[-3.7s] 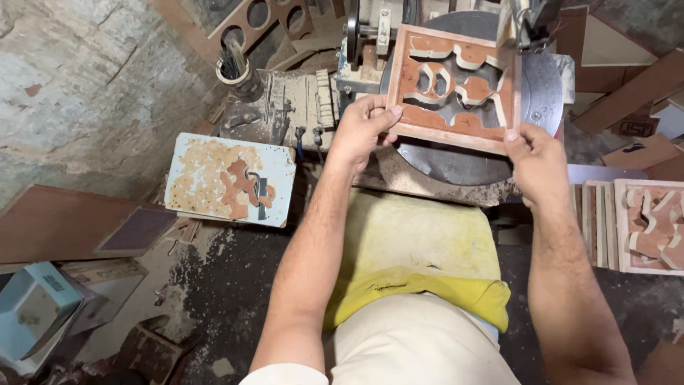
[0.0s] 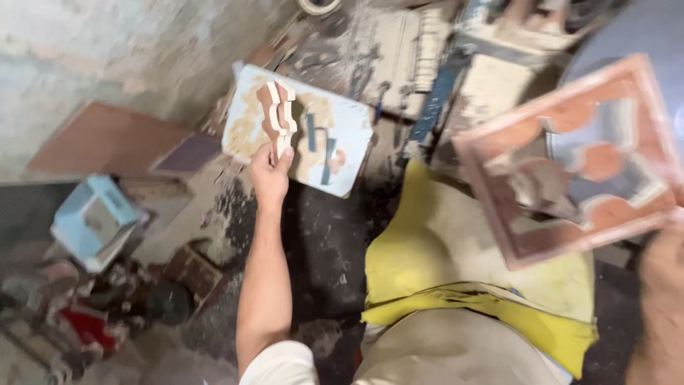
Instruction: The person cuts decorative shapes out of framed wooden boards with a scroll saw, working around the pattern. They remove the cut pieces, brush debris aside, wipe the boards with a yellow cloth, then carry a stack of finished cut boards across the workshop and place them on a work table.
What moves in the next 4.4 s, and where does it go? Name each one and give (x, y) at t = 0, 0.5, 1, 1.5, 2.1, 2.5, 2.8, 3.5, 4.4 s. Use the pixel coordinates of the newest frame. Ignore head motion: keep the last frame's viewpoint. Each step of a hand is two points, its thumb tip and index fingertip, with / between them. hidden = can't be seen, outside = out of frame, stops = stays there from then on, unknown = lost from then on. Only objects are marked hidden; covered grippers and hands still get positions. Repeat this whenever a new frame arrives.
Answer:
framed wooden board with cutouts: (572, 160) (542, 152) (538, 141) (526, 135) (529, 129) (528, 131) (524, 134) (558, 135) (575, 149)
large curvy wooden cutout pieces: (278, 118) (581, 108) (564, 111) (556, 110) (570, 135) (572, 136) (559, 141) (569, 141) (581, 142)
left hand: (292, 149)/(285, 144) (511, 159)/(495, 146) (508, 155)/(498, 136) (514, 150)/(494, 130) (529, 197)/(530, 173) (522, 182)/(537, 152) (493, 198)/(475, 134) (326, 190)/(311, 184) (349, 159)/(336, 148)
right hand: (654, 219)/(655, 201) (628, 182)/(638, 167) (621, 174)/(630, 158) (618, 174)/(627, 160) (621, 179)/(628, 163) (615, 182)/(635, 163) (618, 178)/(635, 164) (617, 185)/(620, 169) (669, 202)/(659, 177)

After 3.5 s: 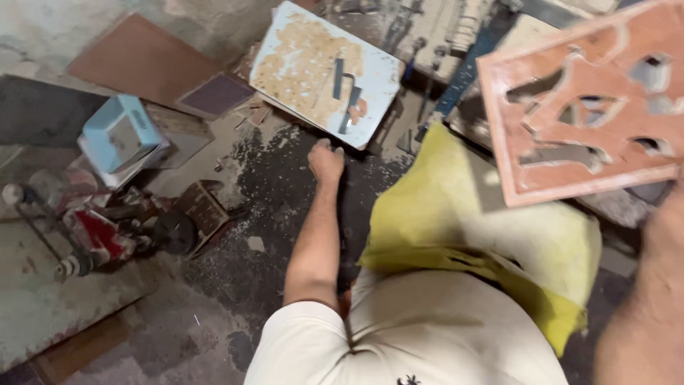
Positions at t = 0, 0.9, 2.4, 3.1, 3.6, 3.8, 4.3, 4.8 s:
framed wooden board with cutouts: (593, 107) (608, 122) (583, 120) (592, 127) (577, 135) (566, 127) (558, 105) (554, 98)
large curvy wooden cutout pieces: (604, 96) (623, 108) (594, 114) (605, 115) (585, 127) (576, 125) (569, 104) (569, 92)
small wooden cutout piece: (361, 107) (365, 109) (519, 68) (522, 96) (509, 99) (497, 91) (492, 72) (491, 63)
small wooden cutout piece: (355, 115) (355, 115) (355, 115) (355, 115) (387, 89) (428, 118) (532, 180) (528, 170)
left hand: (343, 146)/(329, 138) (371, 119)/(361, 105) (512, 92)/(509, 50) (387, 110)/(368, 101) (391, 91)/(383, 91) (422, 140)/(413, 129) (527, 210)/(523, 166) (479, 137)/(482, 123)
right hand: (645, 164)/(652, 149) outside (682, 185)/outside outside/(675, 166) outside (675, 197)/outside (654, 166)/(673, 151) (660, 155)/(674, 141)

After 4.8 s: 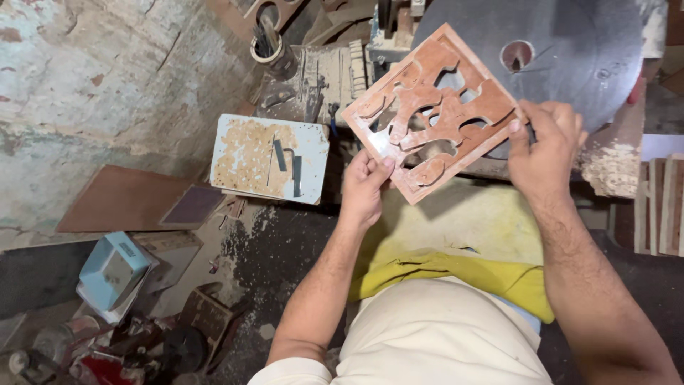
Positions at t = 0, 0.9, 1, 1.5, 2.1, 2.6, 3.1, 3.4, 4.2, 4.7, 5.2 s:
framed wooden board with cutouts: (432, 112) (613, 255) (652, 269) outside outside stops
large curvy wooden cutout pieces: (438, 105) (626, 265) (666, 274) outside outside outside stops
small wooden cutout piece: (371, 106) (543, 182) (591, 187) outside outside outside hidden hidden hidden hidden hidden
small wooden cutout piece: (430, 171) (514, 278) (540, 276) outside outside outside hidden hidden hidden hidden hidden
yellow cloth: (449, 244) (449, 244) (449, 244) (449, 244) (449, 244) (449, 244) (449, 244) (442, 241) (478, 235) (532, 258) outside
left hand: (390, 160)/(390, 149) (506, 234)/(510, 224) (536, 230)/(535, 223) (499, 210)/(498, 208) (428, 200)/(428, 199) (396, 207)/(396, 203) (348, 267)/(347, 237) (359, 305)/(356, 279) (345, 233)/(356, 220) (384, 230)/(388, 218) (559, 288)/(551, 279)
right hand: (517, 124)/(523, 111) (665, 288)/(653, 272) outside outside outside outside (579, 285)/(589, 268) (517, 317)/(517, 286) (602, 297)/(603, 273) (654, 348)/(655, 338) outside

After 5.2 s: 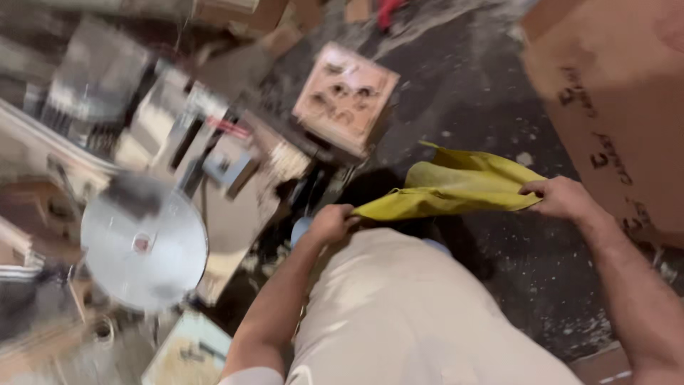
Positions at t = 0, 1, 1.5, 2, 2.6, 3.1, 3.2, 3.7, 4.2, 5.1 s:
yellow cloth: (454, 187) (519, 250) (541, 267) (643, 306) outside outside outside outside outside hidden
left hand: (356, 220)/(350, 220) (492, 171)/(495, 171) (589, 170)/(583, 159) (565, 319)/(566, 320) outside outside outside outside outside (616, 323)/(594, 312)
right hand: (518, 209)/(517, 190) (517, 321)/(515, 318) (551, 340)/(554, 349) (615, 333)/(590, 328) outside outside outside outside outside (537, 384)/(532, 372)

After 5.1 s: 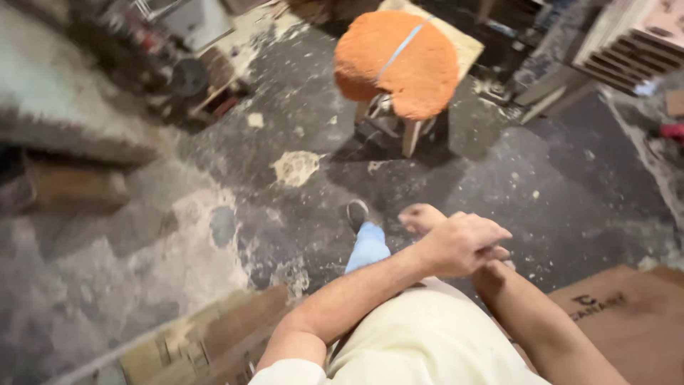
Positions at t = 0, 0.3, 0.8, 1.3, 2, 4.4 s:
left hand: (495, 255)/(503, 238) (371, 147)/(363, 146) (423, 103)/(414, 91) (426, 105)/(465, 70) (402, 146)/(387, 155) (578, 208)/(568, 224)
right hand: (386, 219)/(390, 221) (384, 135)/(373, 137) (419, 95)/(429, 85) (343, 62)/(342, 59) (584, 223)/(585, 229) outside

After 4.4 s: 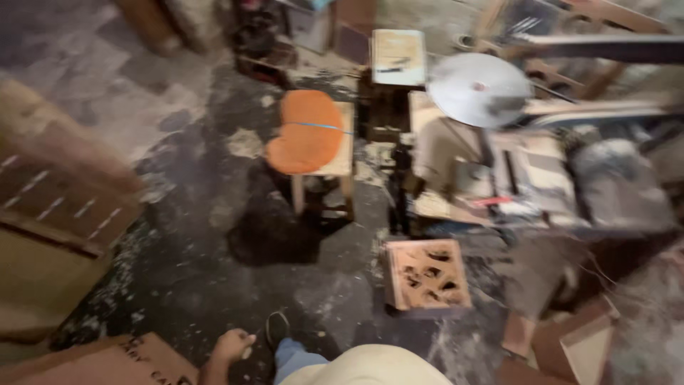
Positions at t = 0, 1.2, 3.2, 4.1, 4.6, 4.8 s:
left hand: (266, 330)/(256, 337) (184, 185)/(181, 193) unknown
right hand: (634, 260)/(649, 249) (309, 145)/(315, 145) outside (242, 195)/(246, 206) (246, 304)/(249, 321) (292, 328)/(290, 337)

